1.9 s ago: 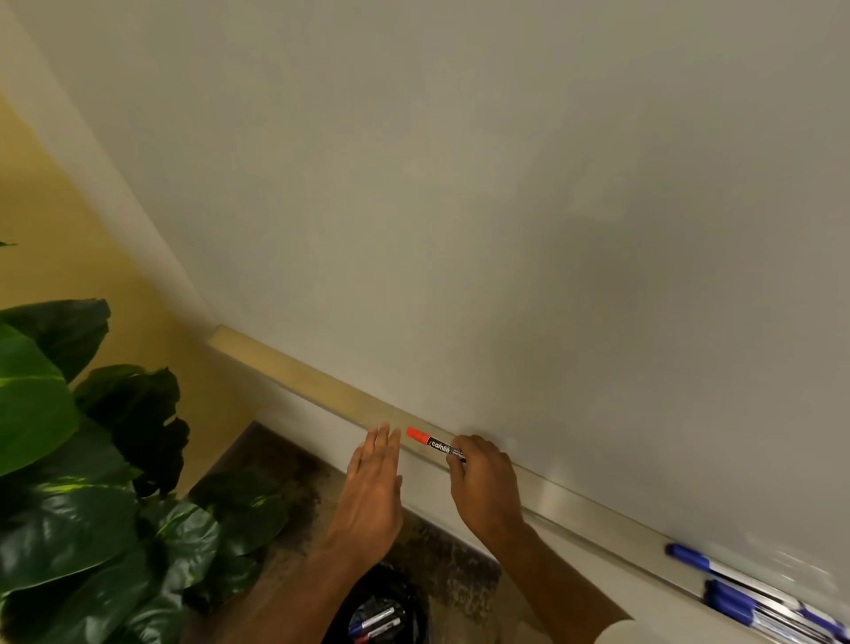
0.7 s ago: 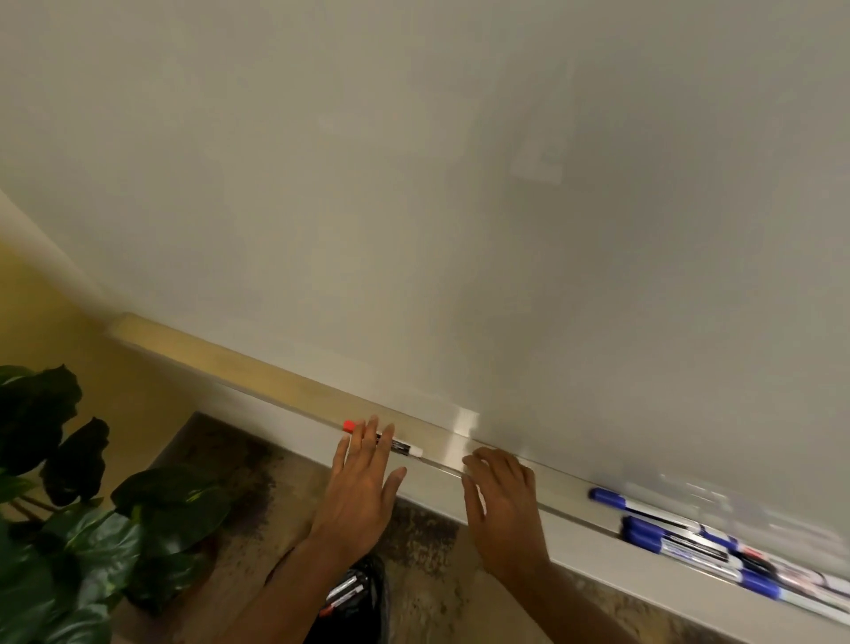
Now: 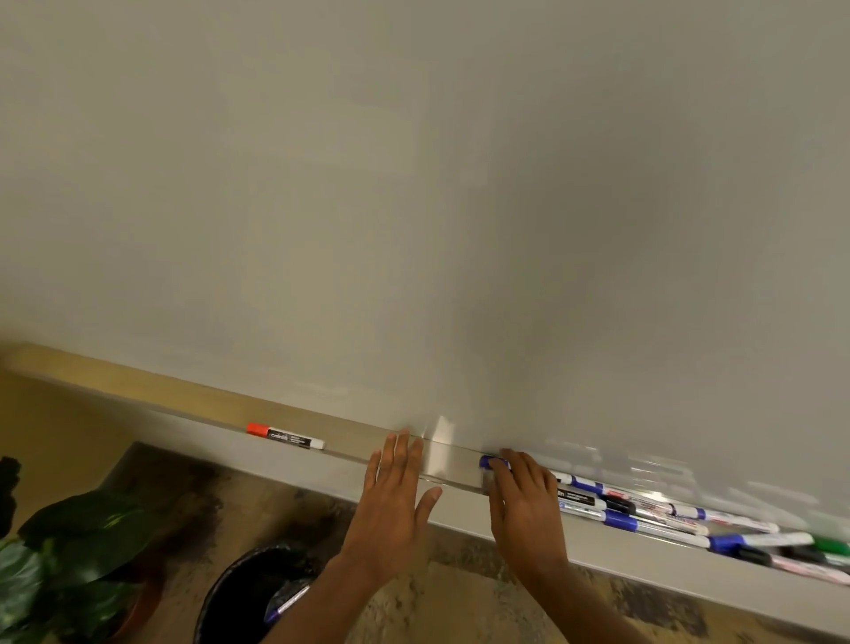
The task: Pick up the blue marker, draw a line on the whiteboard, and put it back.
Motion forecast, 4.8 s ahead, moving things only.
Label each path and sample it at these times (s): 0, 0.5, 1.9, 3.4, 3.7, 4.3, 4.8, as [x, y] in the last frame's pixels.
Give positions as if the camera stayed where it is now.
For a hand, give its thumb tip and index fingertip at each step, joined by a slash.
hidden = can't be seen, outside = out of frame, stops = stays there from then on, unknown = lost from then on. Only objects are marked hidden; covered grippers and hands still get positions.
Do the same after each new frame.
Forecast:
blue marker with black label: [526, 470] [525, 474] [560, 266] hidden hidden hidden hidden
left hand: [440, 485]/[418, 435] [460, 489]/[441, 439] [535, 214]/[573, 194] unknown
right hand: [494, 477]/[494, 470] [493, 517]/[487, 475] [583, 255]/[562, 253] unknown

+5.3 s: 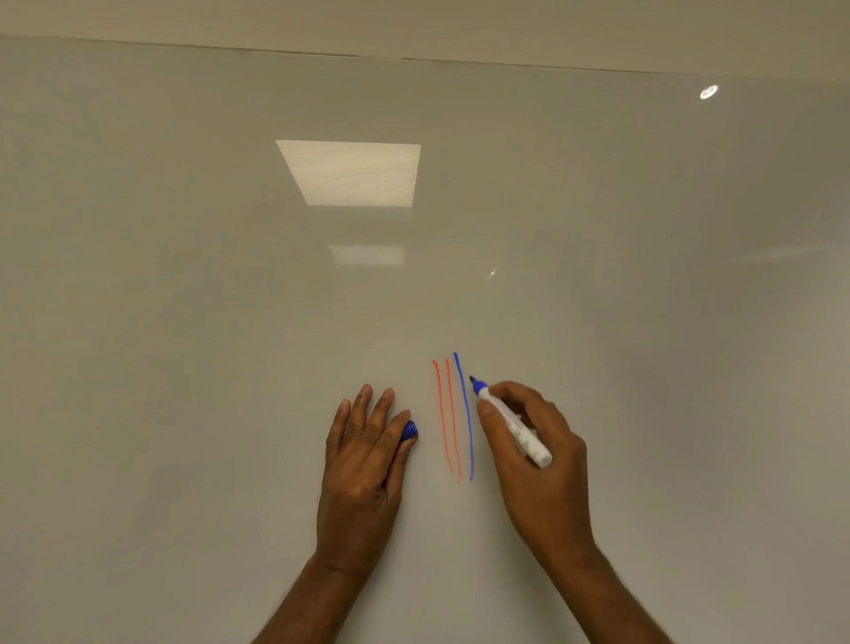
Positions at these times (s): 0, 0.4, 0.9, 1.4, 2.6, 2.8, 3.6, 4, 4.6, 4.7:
blue marker with black label: [513, 424] [511, 432] [537, 540] [429, 577] outside outside outside outside outside outside
left hand: [408, 441]/[400, 407] [408, 442]/[399, 407] [407, 443]/[398, 408] [305, 468]/[331, 460] [166, 640]/[199, 610] outside outside outside outside outside
right hand: [487, 414]/[490, 395] [487, 428]/[495, 400] [505, 521]/[511, 507] [418, 602]/[403, 534] outside outside outside outside outside outside

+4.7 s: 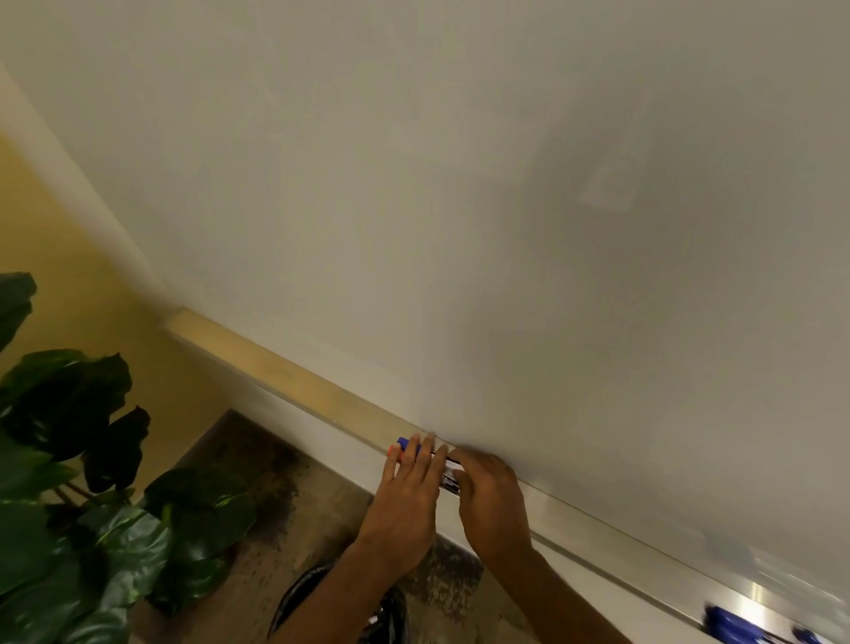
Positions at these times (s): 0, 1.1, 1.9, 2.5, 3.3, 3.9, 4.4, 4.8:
blue marker with white barrel: [729, 633] [729, 633] [729, 633] [713, 625] [845, 555] outside outside hidden
left hand: [430, 485]/[439, 437] [632, 593]/[607, 512] outside/[686, 563] outside/[695, 565] outside unknown
right hand: [452, 489]/[451, 461] [732, 633]/[711, 604] outside outside/[754, 631] outside unknown

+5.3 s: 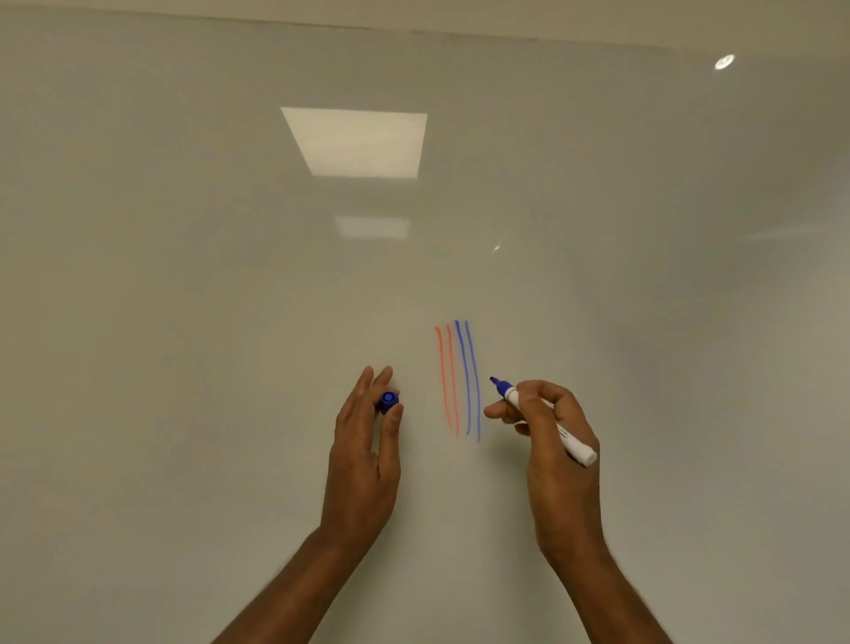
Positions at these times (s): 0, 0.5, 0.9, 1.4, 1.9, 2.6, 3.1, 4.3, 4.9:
blue marker with white barrel: [545, 422] [516, 359] [515, 395] [535, 439] [519, 387] [530, 498] [403, 534] outside outside
left hand: [393, 411]/[385, 372] [404, 390]/[388, 350] [406, 390]/[392, 349] [407, 390]/[392, 351] [406, 389]/[391, 351] [387, 407]/[388, 383] [322, 468]/[346, 442] outside outside
right hand: [528, 393]/[511, 392] [496, 346]/[497, 338] [496, 379]/[493, 371] [511, 428]/[514, 414] [502, 378]/[501, 362] [495, 493]/[497, 473] [398, 527]/[375, 499] outside outside

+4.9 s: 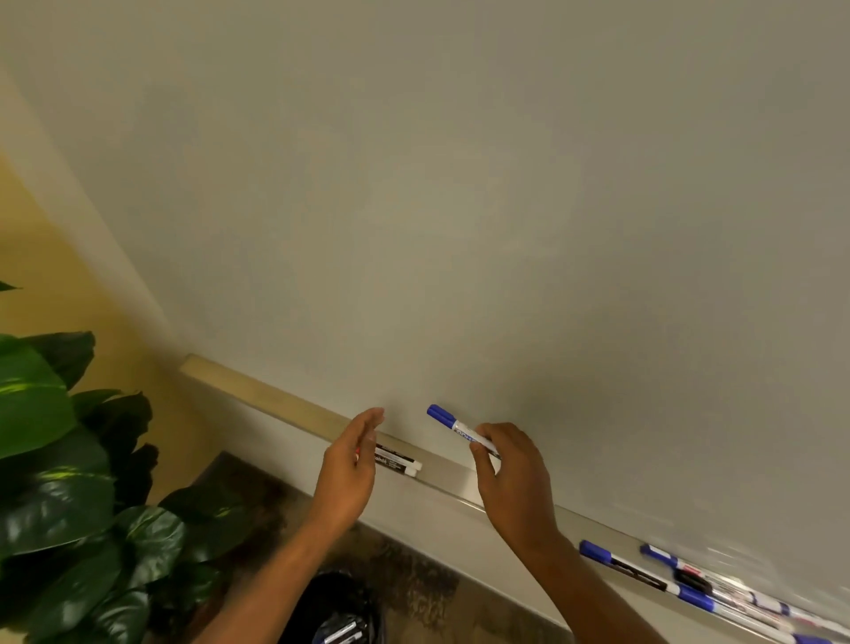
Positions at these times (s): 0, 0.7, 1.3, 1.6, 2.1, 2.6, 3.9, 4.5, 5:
blue marker with white barrel: [466, 433] [400, 438] [391, 441] stops
blue marker with black label: [630, 570] [630, 570] [630, 570] [630, 570] [630, 570] [630, 570] [610, 555] [659, 461] [812, 417]
left hand: [374, 433]/[383, 410] [381, 473]/[376, 432] [380, 466]/[385, 424] [390, 462]/[387, 429] [405, 459]/[394, 440] [481, 515]/[457, 484] [583, 543]/[576, 507] [666, 443]/[677, 435] outside
right hand: [471, 445]/[475, 433] [403, 465]/[410, 445] [399, 477]/[400, 449] [403, 488]/[407, 455] [432, 484]/[434, 468] [516, 527]/[521, 498] [616, 556]/[605, 536] [685, 471]/[683, 448] outside

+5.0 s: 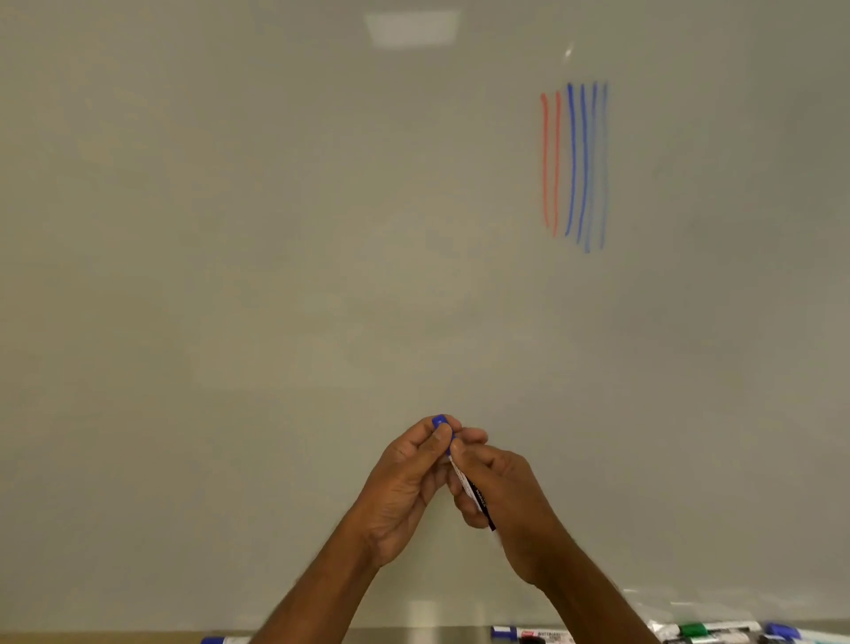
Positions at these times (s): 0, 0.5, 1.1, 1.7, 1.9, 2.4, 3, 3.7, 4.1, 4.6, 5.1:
blue marker with black label: [466, 475] [492, 420] [667, 274] [672, 154] [658, 133] [642, 278] [652, 138] [635, 289] [523, 287] [474, 321] [409, 410]
left hand: [449, 427]/[463, 429] [472, 361]/[486, 364] [495, 213]/[492, 182] [510, 177]/[491, 146] [508, 182]/[490, 155] [512, 182]/[495, 154] [511, 182]/[492, 153] [503, 184]/[503, 154] [437, 209]/[463, 194] [416, 262]/[440, 249] [340, 374]/[366, 356]
right hand: [453, 441]/[448, 482] [492, 383]/[480, 437] [658, 253]/[642, 212] [681, 101]/[674, 100] [660, 90]/[658, 76] [637, 248]/[642, 229] [649, 103]/[652, 85] [634, 267]/[632, 251] [579, 247]/[516, 236] [494, 293]/[454, 280] [396, 422]/[393, 407]

